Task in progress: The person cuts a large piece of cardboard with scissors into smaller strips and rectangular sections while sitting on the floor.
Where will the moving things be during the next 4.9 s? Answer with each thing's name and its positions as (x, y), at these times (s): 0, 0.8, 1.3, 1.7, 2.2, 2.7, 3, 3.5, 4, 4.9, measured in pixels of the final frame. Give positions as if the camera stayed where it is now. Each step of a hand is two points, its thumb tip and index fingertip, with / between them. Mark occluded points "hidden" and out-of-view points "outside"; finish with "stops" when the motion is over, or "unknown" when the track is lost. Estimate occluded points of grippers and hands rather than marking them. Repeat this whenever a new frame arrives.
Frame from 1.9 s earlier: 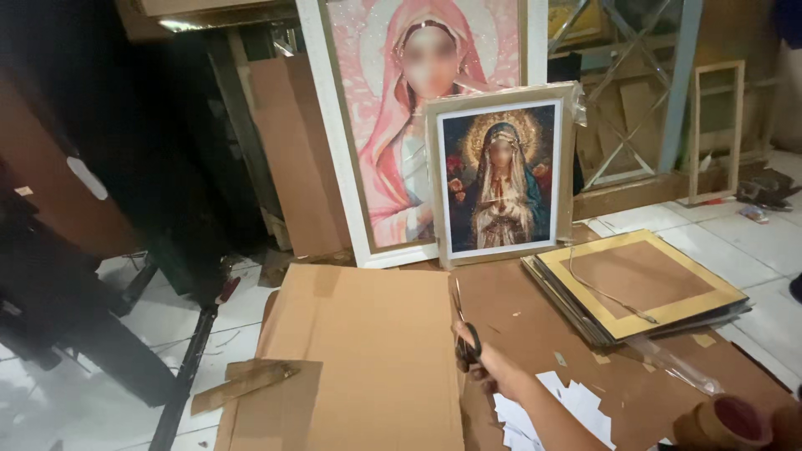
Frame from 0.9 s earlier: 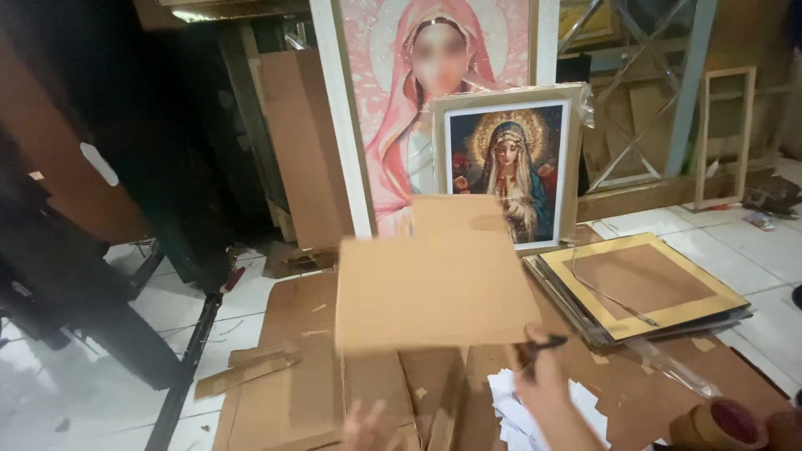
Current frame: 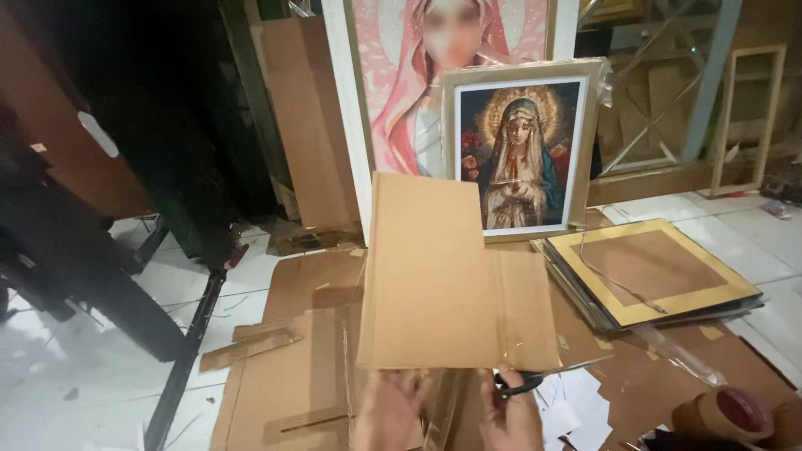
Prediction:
black-handled scissors: (539, 375) (463, 423) (464, 416) (463, 419) (475, 409) (483, 398) (480, 396) (474, 411) (475, 398) (489, 355)
plain brown cardboard sheet: (441, 286) (394, 308) (396, 314) (395, 320) (412, 322) (425, 327) (422, 330) (419, 307) (383, 289) (421, 326)
left hand: (372, 368)/(395, 359) (418, 374)/(428, 377) (422, 372)/(430, 384) (420, 372)/(429, 377) (437, 384)/(449, 399) (450, 396)/(457, 414) (448, 398)/(456, 412) (432, 387)/(423, 375) (410, 368)/(418, 379) (461, 389)/(473, 399)
right hand: (496, 370)/(499, 365) (449, 443)/(440, 443) (452, 429)/(461, 450) (451, 437)/outside (465, 418)/outside (471, 406)/(484, 438) (470, 405)/(487, 440) (480, 435)/(460, 450) (491, 404)/outside (481, 354)/(493, 388)

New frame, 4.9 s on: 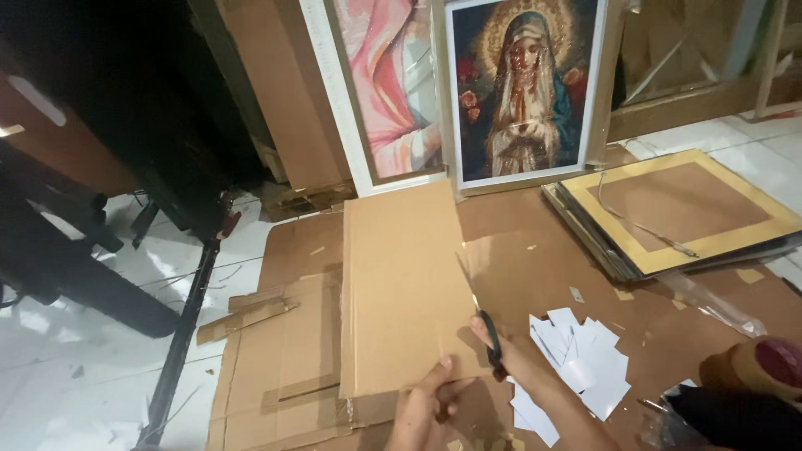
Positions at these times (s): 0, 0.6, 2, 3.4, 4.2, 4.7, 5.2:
black-handled scissors: (482, 316) (465, 307) (505, 297) (512, 357) (447, 396) (448, 401) (449, 407)
plain brown cardboard sheet: (407, 288) (394, 293) (430, 300) (365, 259) (383, 266) (380, 270) (383, 278)
left hand: (452, 354)/(467, 363) (441, 351)/(445, 351) (468, 384)/(471, 389) (346, 330)/(338, 318) (374, 324)/(359, 307) (371, 324)/(359, 310) (372, 325)/(361, 316)
right hand: (473, 316)/(488, 351) (455, 309)/(464, 339) (492, 292)/(490, 323) (498, 371)/(494, 364) (445, 429)/(459, 432) (441, 426)/(467, 446) (439, 429)/(434, 434)

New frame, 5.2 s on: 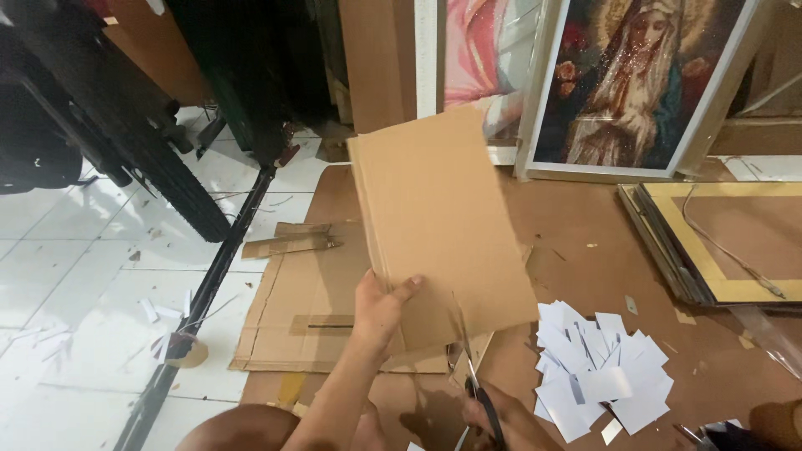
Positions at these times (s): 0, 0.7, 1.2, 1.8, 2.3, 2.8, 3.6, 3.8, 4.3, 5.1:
black-handled scissors: (474, 375) (492, 358) (474, 363) (476, 347) (494, 334) (496, 319) (490, 334) (481, 349) (483, 337) (491, 313)
plain brown cardboard sheet: (441, 232) (477, 257) (463, 256) (402, 199) (472, 247) (471, 263) (465, 282) (456, 290) (462, 303) (481, 306)
left hand: (421, 276)/(410, 265) (454, 301)/(441, 286) (434, 293)/(410, 291) (386, 266)/(365, 238) (449, 304)/(428, 305) (459, 311)/(455, 294) (443, 305)/(439, 303) (439, 290)/(435, 281) (444, 297)/(446, 296) (469, 320)/(466, 320)
right hand: (460, 392)/(453, 395) (479, 369)/(495, 406) (478, 375)/(465, 405) (502, 368)/(478, 388) (493, 352)/(501, 372) (500, 331)/(481, 350) (484, 345)/(501, 376) (479, 362)/(478, 378) (474, 345)/(517, 376) (487, 319)/(502, 355)

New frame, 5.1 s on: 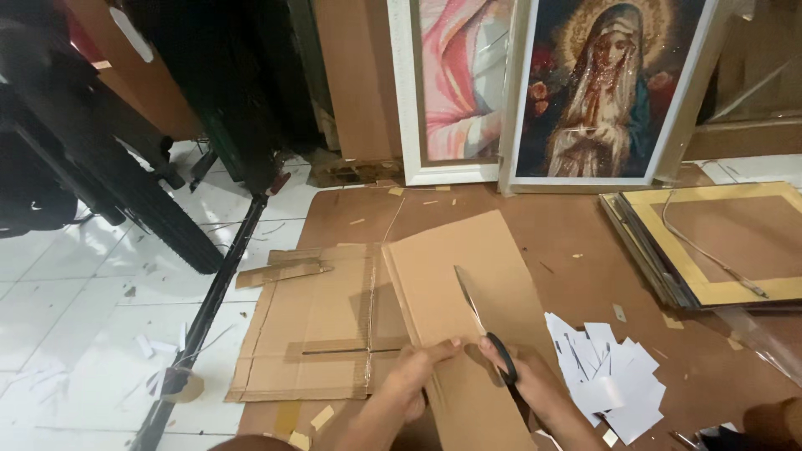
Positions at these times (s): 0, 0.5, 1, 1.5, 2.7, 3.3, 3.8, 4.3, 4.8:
black-handled scissors: (484, 332) (482, 320) (477, 315) (473, 311) (547, 341) (555, 345) (564, 358) (683, 339) (636, 309)
plain brown cardboard sheet: (474, 326) (476, 332) (474, 343) (476, 351) (491, 377) (469, 316) (529, 329) (523, 314) (489, 326)
left hand: (462, 341)/(460, 340) (468, 351)/(463, 345) (468, 360)/(465, 351) (475, 372)/(474, 356) (473, 381)/(469, 369) (460, 365)/(452, 323) (460, 392)/(463, 364) (419, 311)/(400, 301) (378, 300)/(382, 291)
right hand: (480, 339)/(497, 374) (477, 327)/(493, 350) (469, 320)/(495, 344) (468, 317)/(481, 341) (518, 348)/(526, 350) (501, 362)/(521, 329) (517, 361)/(529, 360) (625, 323)/(642, 317) (589, 327)/(592, 313)

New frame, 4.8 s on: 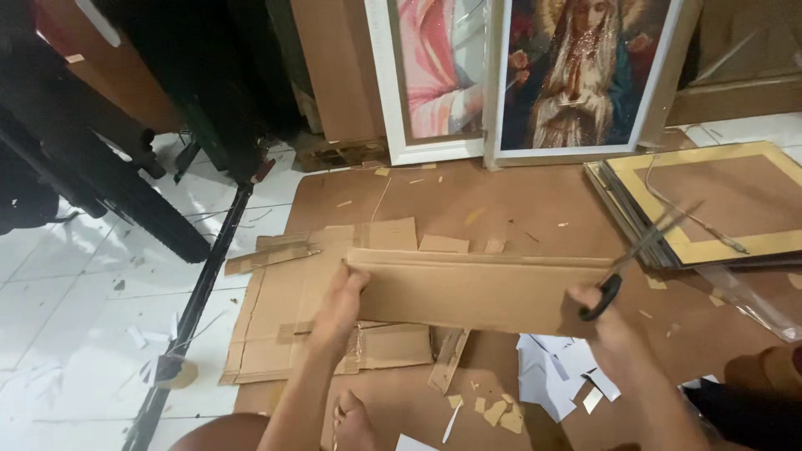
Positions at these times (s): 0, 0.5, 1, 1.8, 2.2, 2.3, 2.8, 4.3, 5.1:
black-handled scissors: (619, 269) (632, 264) (474, 342) (463, 321) (465, 326) (464, 325) (470, 321) (464, 324) (444, 358)
plain brown cardboard sheet: (476, 294) (479, 290) (418, 222) (453, 246) (453, 253) (451, 252) (457, 258) (455, 291) (347, 267)
left hand: (364, 275)/(368, 267) (389, 291)/(389, 275) (339, 260)/(324, 247) (373, 272)/(353, 265) (376, 275)/(353, 271) (377, 275)/(357, 276) (384, 285)/(341, 297) (394, 312)/(390, 313) (334, 289)/(330, 296)
right hand: (574, 290)/(577, 277) (582, 280)/(595, 263) (468, 351)/(465, 360) (457, 336)/(468, 360) (455, 345)/(475, 365) (457, 341)/(475, 364) (457, 336)/(484, 360) (446, 327)/(469, 357) (430, 362)/(443, 384)

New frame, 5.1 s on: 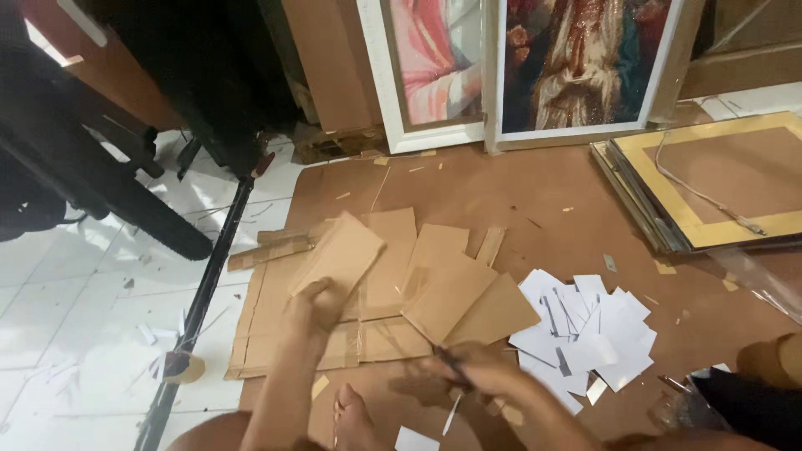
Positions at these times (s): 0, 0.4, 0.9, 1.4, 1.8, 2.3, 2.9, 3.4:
black-handled scissors: (440, 352) (535, 269) (510, 274) (501, 280) (505, 287) (550, 293) (542, 293) (560, 321)
plain brown cardboard sheet: (338, 263) (443, 307) (439, 292) (431, 296) (439, 307) (357, 186) (366, 186) (366, 186)
small taped cardboard rectangle: (439, 247) (439, 247) (439, 247) (439, 247) (439, 247) (439, 247) (436, 216) (371, 132)
left hand: (330, 284)/(327, 291) (425, 314)/(401, 317) (416, 316)/(410, 295) (410, 320)/(401, 305) (418, 330)/(403, 307) (358, 213)/(346, 215) (454, 299)/(417, 255) (381, 181)/(332, 158)
right hand: (425, 357)/(439, 378) (512, 276)/(523, 297) (485, 297)/(498, 285) (472, 312)/(486, 279) (472, 318)/(490, 287) (519, 290)/(524, 284) (523, 286)/(508, 277) (525, 324)/(532, 314)

